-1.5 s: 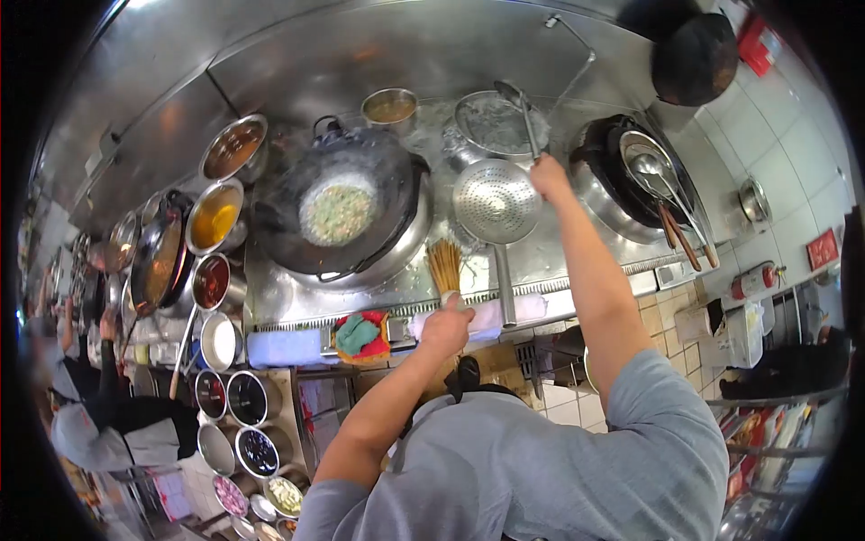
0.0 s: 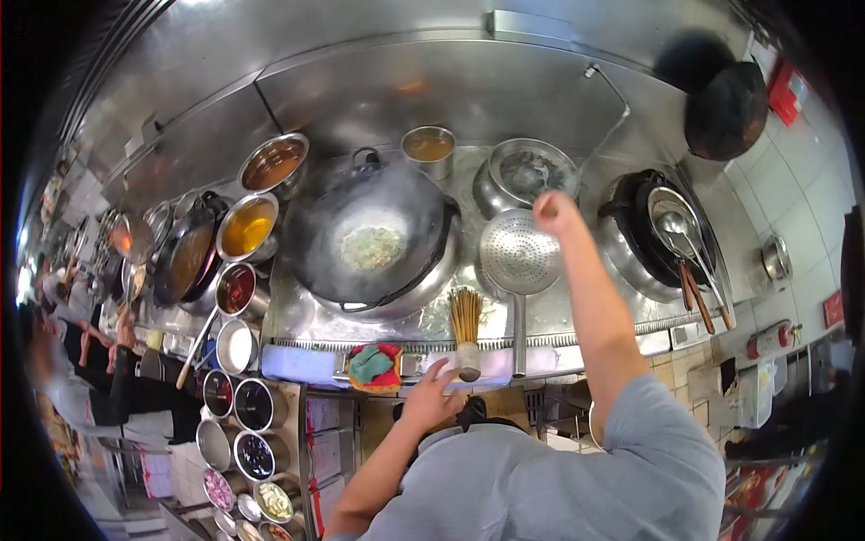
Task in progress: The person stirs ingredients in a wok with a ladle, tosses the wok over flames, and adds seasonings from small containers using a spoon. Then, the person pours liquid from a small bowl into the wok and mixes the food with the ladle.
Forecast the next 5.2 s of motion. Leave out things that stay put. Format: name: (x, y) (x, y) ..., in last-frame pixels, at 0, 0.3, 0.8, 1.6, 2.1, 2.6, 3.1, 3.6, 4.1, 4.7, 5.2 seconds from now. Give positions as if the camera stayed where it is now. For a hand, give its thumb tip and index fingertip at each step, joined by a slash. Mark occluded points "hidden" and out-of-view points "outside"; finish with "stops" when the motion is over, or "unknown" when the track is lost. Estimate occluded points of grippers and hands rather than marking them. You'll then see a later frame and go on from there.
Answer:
long steel ladle with wooden grip: (539, 188) (514, 148) (531, 184) (388, 122) (528, 194) (426, 125) (367, 158) (258, 345) (255, 371) (255, 365) (256, 376)
left hand: (455, 393)/(457, 375) (386, 455)/(388, 453) (405, 493)/(406, 493) (359, 487)/(367, 486) (370, 479)/(375, 478) (373, 481)/(379, 479) (311, 431)/(312, 433) (245, 366)/(225, 373) stops
right hand: (544, 195)/(545, 198) (526, 121)/(531, 121) (545, 173)/(546, 173) (400, 129)/(404, 131) (541, 198)/(545, 197) (442, 106)/(447, 105) (406, 205)/(404, 207) (322, 394)/(322, 374) (310, 410)/(295, 386) (302, 405)/(300, 381) (304, 414)/(297, 390)

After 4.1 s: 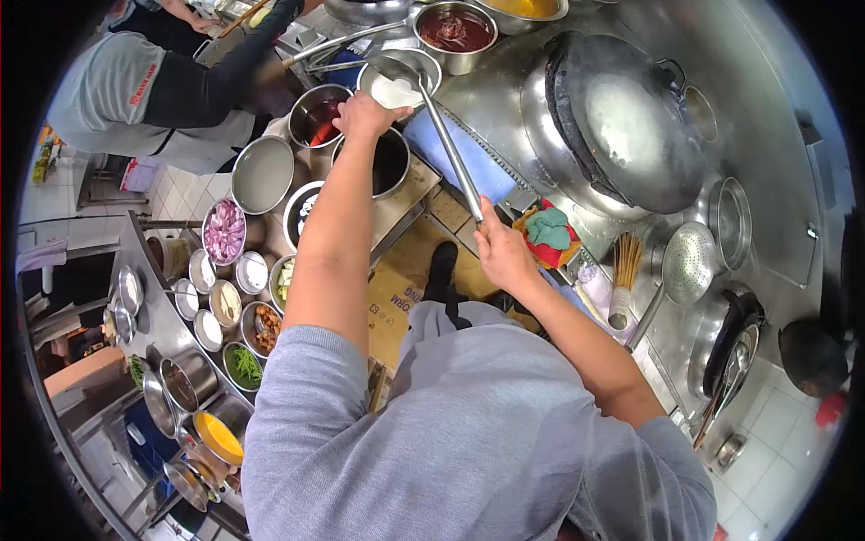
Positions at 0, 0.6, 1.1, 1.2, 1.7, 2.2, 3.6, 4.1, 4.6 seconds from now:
long steel ladle with wooden grip: (443, 135) (456, 131) (443, 143) (450, 139) (671, 175) (724, 198) (666, 193) (663, 205) (664, 202)
green cloth: (549, 227) (549, 227) (549, 227) (549, 227) (549, 227) (563, 233) (412, 253) (409, 254) (407, 258)
left hand: (410, 114)/(367, 98) (408, 113)/(365, 98) (409, 114)/(368, 96) (409, 115)/(368, 95) (513, 200)/(507, 178) (549, 248)/(564, 211) (414, 270)/(403, 264) (410, 273)/(401, 269) (408, 278)/(400, 263)
right hand: (479, 234)/(487, 195) (488, 228)/(496, 195) (476, 237)/(483, 201) (484, 222)/(480, 199) (690, 297)/(672, 255) (680, 311)/(694, 277) (636, 263)/(652, 246) (644, 284)/(651, 265) (655, 282)/(659, 261)

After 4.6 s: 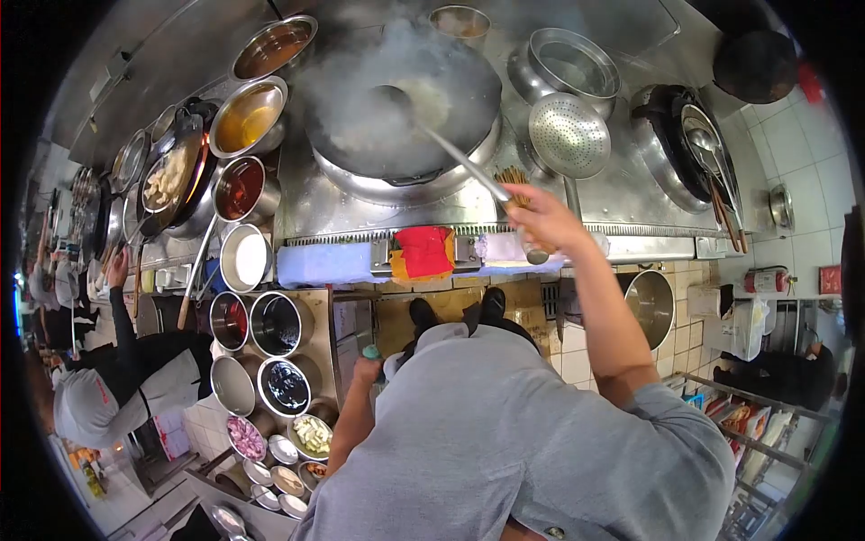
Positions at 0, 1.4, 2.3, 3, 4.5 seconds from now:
long steel ladle with wooden grip: (447, 146) (480, 114) (272, 267) (276, 280) (441, 150)
green cloth: (372, 353) (389, 346) (263, 307) (266, 295) (417, 256)
left hand: (383, 366)/(372, 359) (400, 363)/(393, 359) (260, 297)/(262, 294) (263, 285)/(267, 282) (432, 187)/(420, 176)
right hand: (508, 210)/(502, 186) (543, 187)/(529, 151) (369, 296)/(346, 264) (347, 309)/(331, 282) (503, 210)/(499, 188)

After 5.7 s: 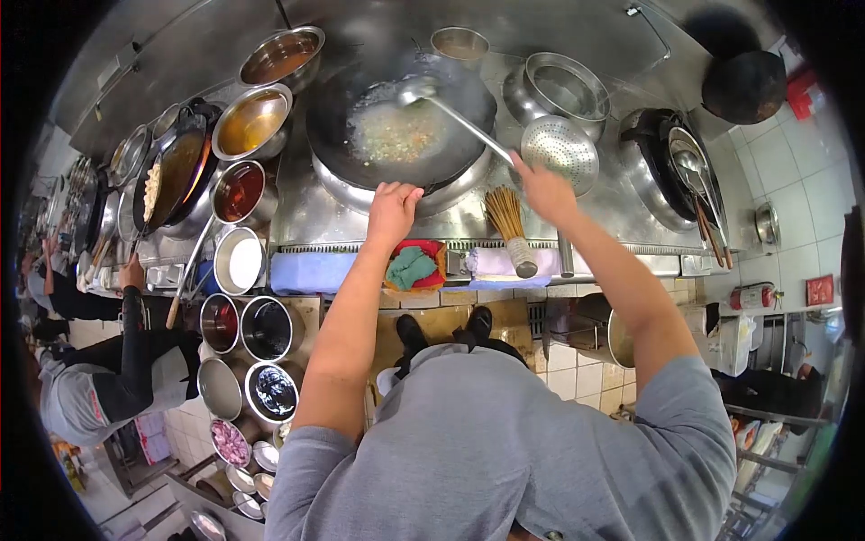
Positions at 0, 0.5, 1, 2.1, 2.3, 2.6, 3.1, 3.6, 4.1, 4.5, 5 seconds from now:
long steel ladle with wooden grip: (466, 124) (484, 138) (509, 117) (424, 101) (440, 120) (474, 109) (517, 125) (534, 128) (530, 135) (519, 130) (447, 114)
small steel bowl: hidden hidden hidden outside outside outside (376, 417) (357, 142) (396, 103) (383, 88) (386, 84)
left hand: (419, 191)/(415, 191) (485, 326)/(483, 307) (487, 316)/(478, 309) outside outside outside (383, 453)/(385, 457) (312, 167)/(308, 176) (364, 107)/(360, 111) (358, 95)/(354, 99) (369, 98)/(367, 99)
right hand: (535, 186)/(516, 155) (525, 228)/(520, 206) (602, 203)/(585, 183) (442, 120)/(441, 111) (459, 125)/(471, 131) (507, 150)/(508, 150) (563, 189)/(547, 167) (566, 204)/(557, 181) (548, 220)/(546, 197) (540, 220)/(539, 199) (483, 206)/(489, 178)

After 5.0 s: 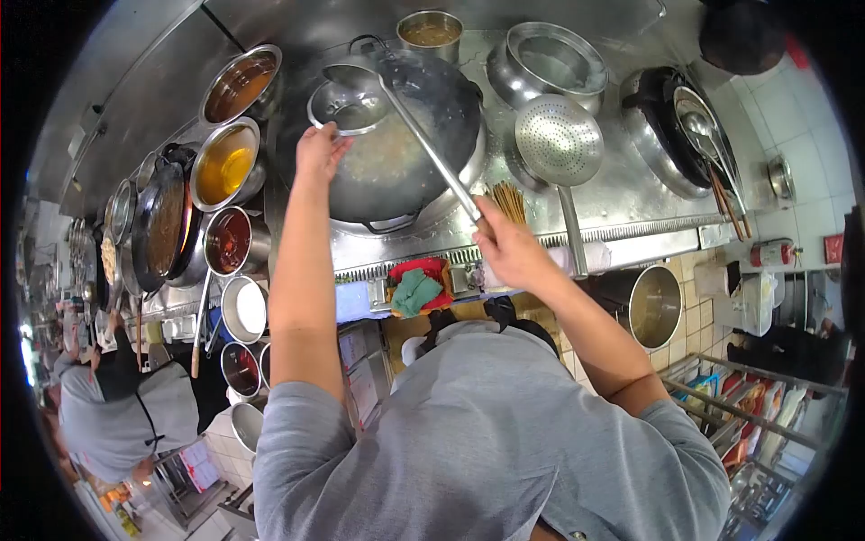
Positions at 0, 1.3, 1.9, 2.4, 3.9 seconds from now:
long steel ladle with wooden grip: (419, 135) (417, 130) (412, 153) (411, 158) (414, 163)
small steel bowl: (346, 107) (343, 110) (337, 116) (336, 116) (328, 129)
left hand: (335, 121)/(332, 123) (347, 125)/(345, 126) (343, 130)/(341, 129) (341, 132)/(339, 131) (327, 150)/(328, 150)
right hand: (477, 238)/(480, 201) (484, 237)/(483, 195) (477, 249)/(470, 208) (474, 251)/(465, 207) (486, 265)/(474, 211)

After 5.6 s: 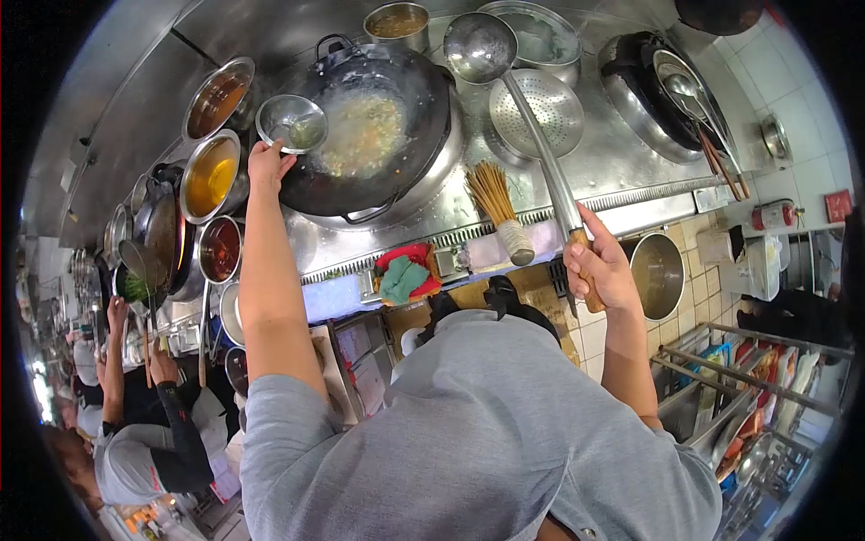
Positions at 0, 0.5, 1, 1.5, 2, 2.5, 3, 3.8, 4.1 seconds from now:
long steel ladle with wooden grip: (534, 133) (508, 116) (464, 104) (403, 83) (355, 67) (512, 83) (566, 180) stops
small steel bowl: (291, 123) (320, 121) (274, 133) (354, 473) outside hidden hidden hidden hidden
left hand: (281, 139)/(277, 146) (305, 138)/(300, 146) (273, 162)/(270, 167) (385, 453)/(381, 451) (558, 536)/(552, 532) (474, 343)/(475, 340) (475, 296)/(473, 281) (467, 260)/(462, 252) (466, 261)/(461, 254)
right hand: (574, 246)/(573, 205) (560, 227)/(556, 186) (550, 206)/(528, 195) (486, 149)/(467, 143) (438, 114)/(416, 122) (577, 180)/(569, 153) (581, 263)/(586, 236) (602, 344)/(599, 342) (597, 345)/(594, 343)

